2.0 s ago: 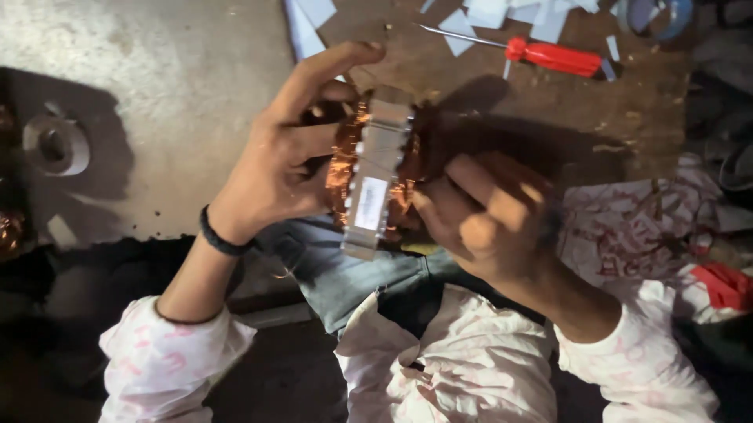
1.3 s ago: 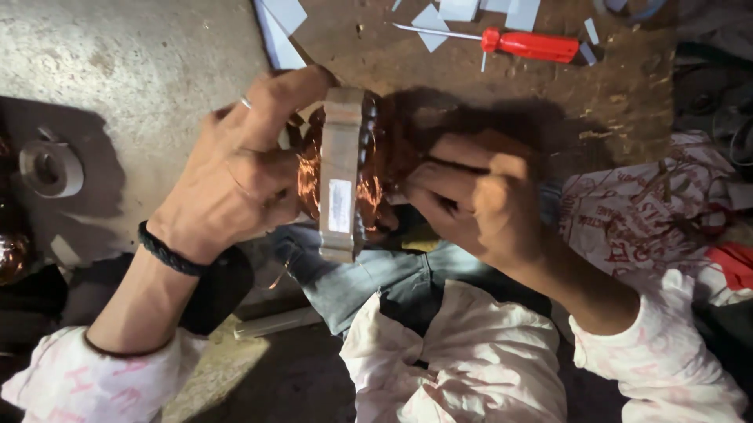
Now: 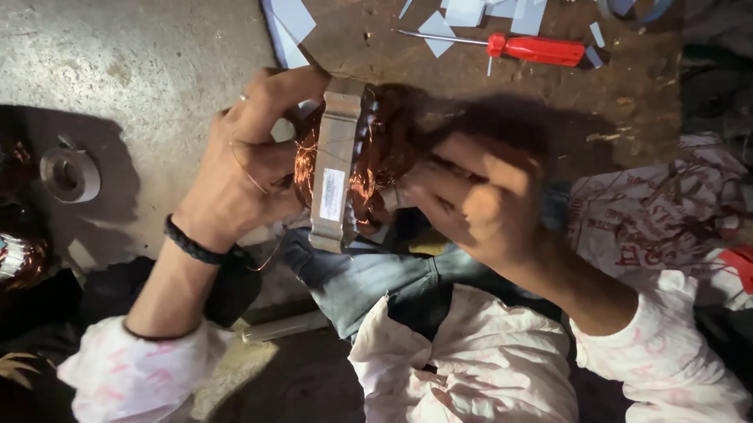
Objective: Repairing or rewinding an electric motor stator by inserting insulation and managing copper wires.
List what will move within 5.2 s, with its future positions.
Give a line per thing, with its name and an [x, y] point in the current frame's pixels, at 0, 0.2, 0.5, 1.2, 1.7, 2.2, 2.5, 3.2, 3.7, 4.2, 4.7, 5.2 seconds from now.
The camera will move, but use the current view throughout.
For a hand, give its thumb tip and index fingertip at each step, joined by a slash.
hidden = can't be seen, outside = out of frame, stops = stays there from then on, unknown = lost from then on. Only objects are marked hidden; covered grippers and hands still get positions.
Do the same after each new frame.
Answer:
motor stator with copper windings: [342, 165] [349, 163] [354, 179] [339, 165] [346, 165] [351, 163] [347, 157] [350, 157] [345, 158] [349, 165] [348, 162] [349, 157]
red-handled screwdriver: [498, 45] [498, 45] [498, 45] [498, 45] [498, 45] [498, 45] [498, 45] [498, 45] [498, 45] [498, 45] [498, 45] [529, 68]
left hand: [332, 162]/[338, 136] [314, 183]/[328, 158] [317, 185]/[331, 149] [326, 179]/[326, 143] [316, 171]/[330, 160] [304, 195]/[316, 162] [310, 188]/[340, 141] [314, 170]/[324, 175] [337, 149]/[341, 122] [335, 161]/[332, 134] [300, 224]/[312, 194] [306, 202]/[315, 175]
right hand: [413, 185]/[418, 174] [408, 186]/[409, 170] [405, 184]/[414, 180] [417, 183]/[412, 160] [426, 190]/[422, 174] [428, 178]/[429, 152] [408, 158]/[399, 142] [406, 171]/[407, 164] [390, 166]/[395, 154] [396, 167]/[419, 138] [475, 151]/[466, 120] [498, 85]/[516, 74]

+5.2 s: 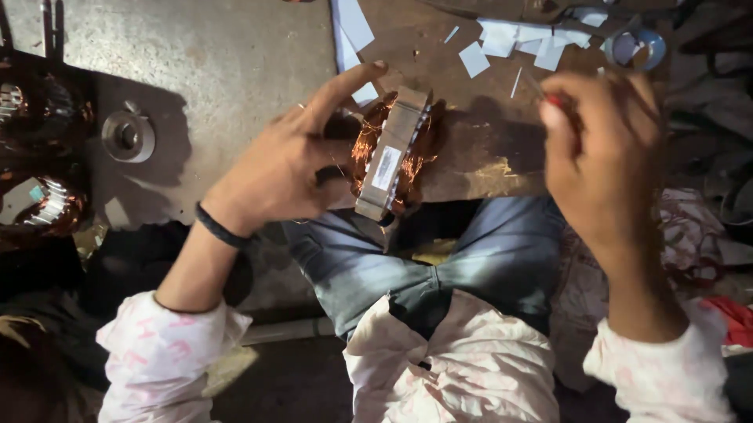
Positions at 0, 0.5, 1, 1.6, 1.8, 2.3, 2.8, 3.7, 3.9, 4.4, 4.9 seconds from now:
red-handled screwdriver: [553, 101] [506, 144] [466, 180] [471, 191] [451, 190] [459, 209] [475, 219] [472, 208] [482, 206] [464, 208] [486, 208]
left hand: [348, 189]/[361, 165] [357, 149]/[367, 142] [365, 147]/[371, 142] [381, 149]/[390, 119] [380, 145]/[370, 137] [387, 140]/[389, 126] [372, 146]/[385, 122] [396, 144]/[408, 124] [394, 148]/[394, 131] [398, 153]/[389, 133] [378, 138]/[388, 129]
right hand: [534, 106]/[550, 98] [472, 193]/[465, 180] [477, 205]/[495, 205] [461, 208]/[459, 193] [460, 196]/[438, 184] [477, 221]/[456, 198] [491, 233]/[467, 210] [496, 220]/[469, 199] [476, 219]/[466, 200] [487, 220]/[459, 193] [478, 216]/[476, 194]

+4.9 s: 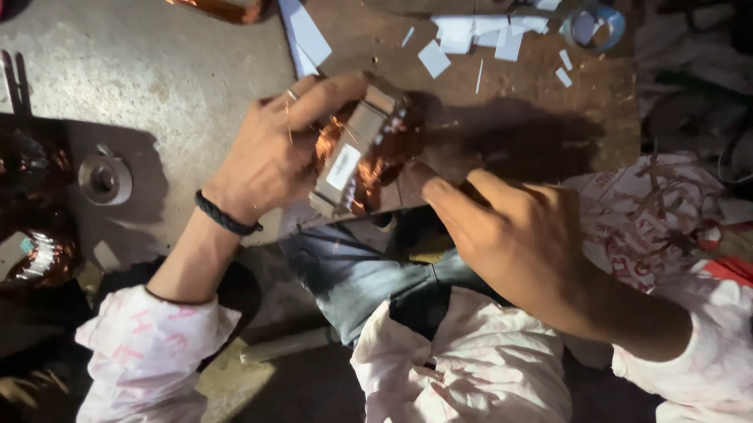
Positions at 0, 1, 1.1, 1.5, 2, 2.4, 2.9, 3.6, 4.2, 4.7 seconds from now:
red-handled screwdriver: [459, 194] [433, 197] [435, 197] [433, 196] [449, 203] [445, 201] [446, 198] [447, 193] [457, 212] [454, 200]
left hand: [331, 140]/[338, 130] [351, 155]/[353, 118] [350, 153]/[348, 125] [353, 161]/[344, 132] [341, 157]/[340, 132] [340, 156]/[330, 145] [340, 162]/[349, 133] [340, 150]/[345, 130] [341, 163]/[349, 127] [345, 152]/[359, 98]
right hand: [437, 202]/[431, 180] [441, 198]/[398, 177] [447, 206]/[402, 174] [434, 196]/[402, 178] [458, 216]/[431, 197] [452, 210]/[410, 180] [438, 193]/[441, 183] [440, 220]/[435, 203] [447, 218]/[429, 199] [450, 200]/[425, 182]

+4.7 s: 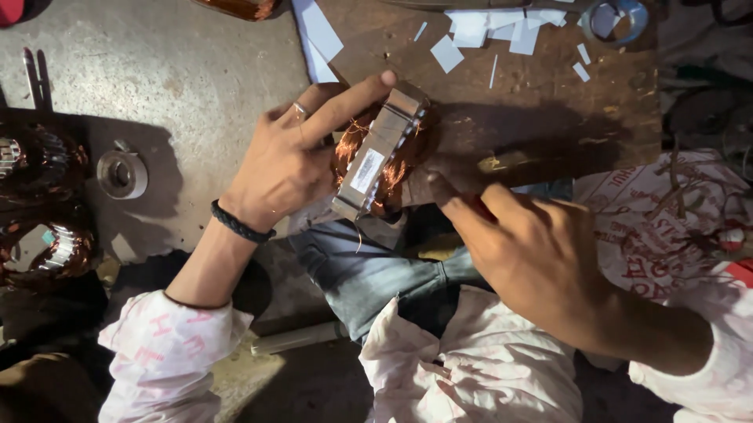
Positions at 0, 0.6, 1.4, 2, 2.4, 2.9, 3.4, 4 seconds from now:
motor stator with copper windings: [381, 153] [377, 147] [377, 155] [377, 152] [362, 145] [364, 147] [359, 141] [362, 138]
red-handled screwdriver: [473, 203] [495, 115] [380, 69] stops
small white insulation paper piece: [447, 53] [447, 53] [447, 53] [447, 53] [447, 53] [447, 53] [430, 45] [486, 169]
left hand: [361, 151]/[377, 97] [356, 206]/[355, 154] [368, 212]/[348, 165] [371, 207]/[331, 179] [372, 192]/[345, 163] [362, 196]/[334, 170] [365, 201]/[366, 153] [363, 206]/[366, 148]
right hand: [469, 203]/[443, 185] [478, 144]/[479, 119] [413, 180]/[411, 175] [408, 172]/[416, 168] [406, 168]/[407, 158] [437, 181]/[435, 170] [474, 69]/[424, 30] [480, 174]/[494, 178]

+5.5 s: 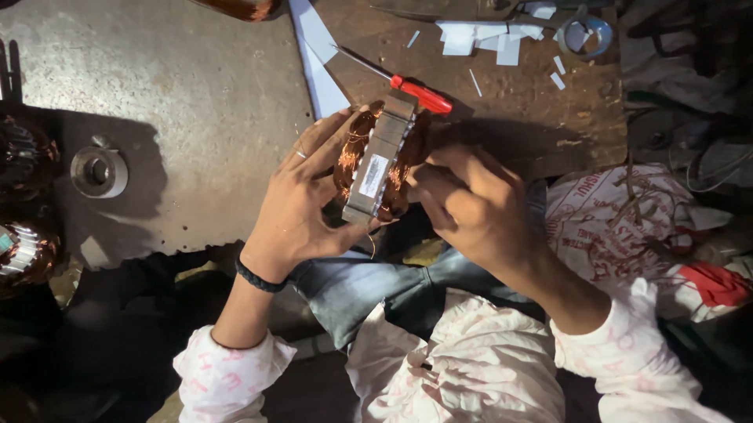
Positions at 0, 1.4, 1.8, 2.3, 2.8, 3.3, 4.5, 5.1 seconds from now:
motor stator with copper windings: [380, 160] [380, 167] [380, 165] [380, 167] [358, 171] [370, 165] [363, 167] [357, 165]
left hand: [380, 221]/[378, 159] [378, 220]/[382, 163] [376, 223]/[382, 160] [395, 250]/[351, 164] [339, 183]/[307, 126] [348, 183]/[336, 134] [339, 182]/[339, 141] [330, 180]/[324, 139]
right hand: [426, 188]/[420, 171] [416, 189]/[420, 180] [421, 179]/[419, 165] [415, 179]/[413, 164] [404, 203]/[387, 181] [416, 193]/[403, 180] [399, 195]/[391, 177] [415, 186]/[391, 176]

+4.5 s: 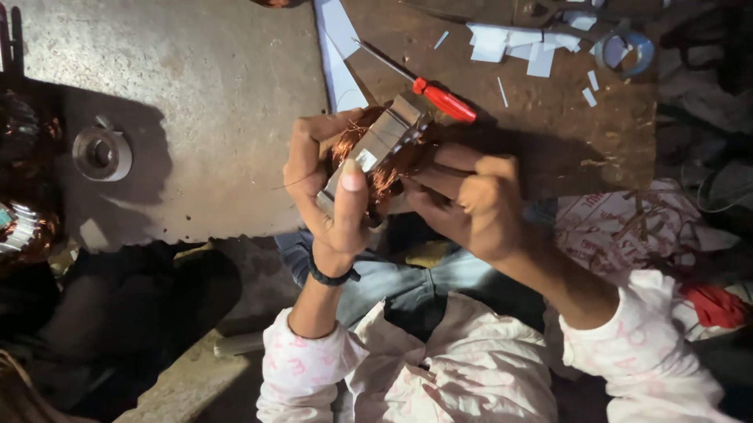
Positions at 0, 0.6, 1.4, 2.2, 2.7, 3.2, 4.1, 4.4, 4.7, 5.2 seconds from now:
motor stator with copper windings: [376, 153] [370, 150] [394, 112] [392, 141] [396, 141] [397, 143] [384, 151] [387, 154] [392, 145] [408, 140]
left hand: [353, 165]/[353, 125] [344, 163]/[338, 122] [391, 87]/[373, 89] [465, 124]/[378, 57] [474, 132]/[390, 46] [474, 138]/[406, 110] [458, 112]/[393, 120] [462, 111]/[379, 132] [476, 132]/[376, 125] [485, 136]/[411, 91]
right hand: [410, 185]/[403, 165] [426, 176]/[404, 164] [420, 172]/[405, 157] [443, 239]/[434, 193] [417, 267]/[390, 193] [388, 256]/[388, 202] [376, 207]/[382, 198] [398, 192]/[395, 193] [401, 198]/[395, 188] [418, 177]/[415, 167]

